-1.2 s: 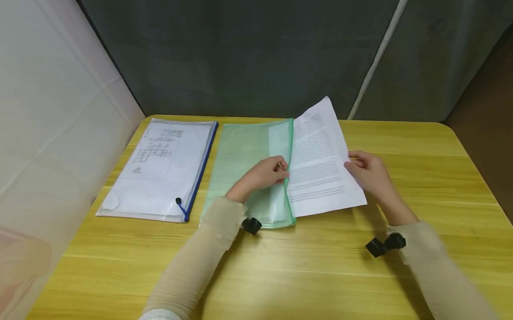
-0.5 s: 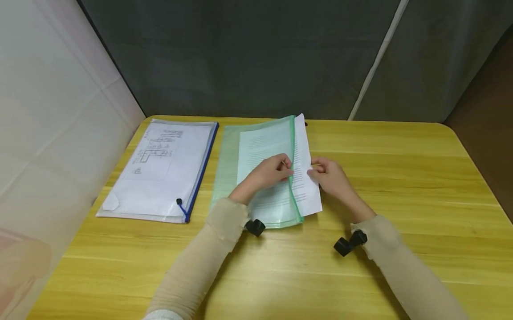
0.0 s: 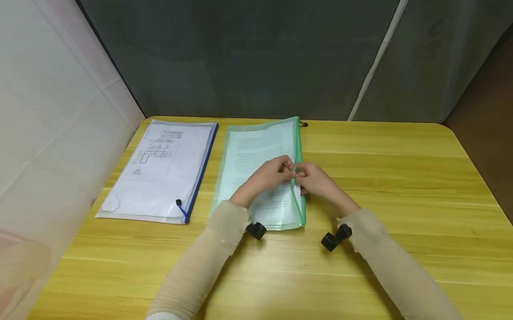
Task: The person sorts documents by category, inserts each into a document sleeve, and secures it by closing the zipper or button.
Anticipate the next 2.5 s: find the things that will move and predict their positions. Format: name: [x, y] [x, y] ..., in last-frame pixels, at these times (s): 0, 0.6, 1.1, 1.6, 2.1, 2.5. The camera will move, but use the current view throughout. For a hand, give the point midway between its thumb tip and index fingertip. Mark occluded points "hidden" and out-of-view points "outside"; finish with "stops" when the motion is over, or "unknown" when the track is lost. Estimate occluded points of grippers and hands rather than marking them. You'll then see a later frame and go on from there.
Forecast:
left hand: [282, 173] [281, 173] [279, 175] [280, 177] [281, 184] [284, 189]
right hand: [283, 177] [281, 171] [290, 141] [285, 120] [289, 122] [291, 124]

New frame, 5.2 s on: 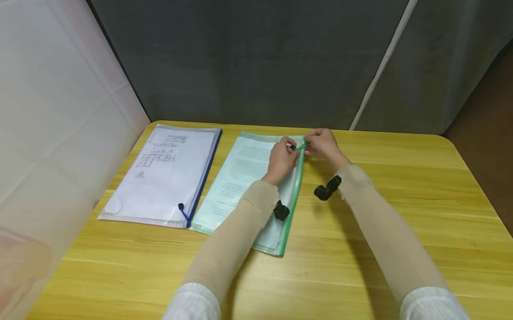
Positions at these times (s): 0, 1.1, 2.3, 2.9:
green zipper document sleeve: hidden [249, 190] [254, 186] [258, 180]
printed white text document: hidden [248, 190] [252, 187] [257, 181]

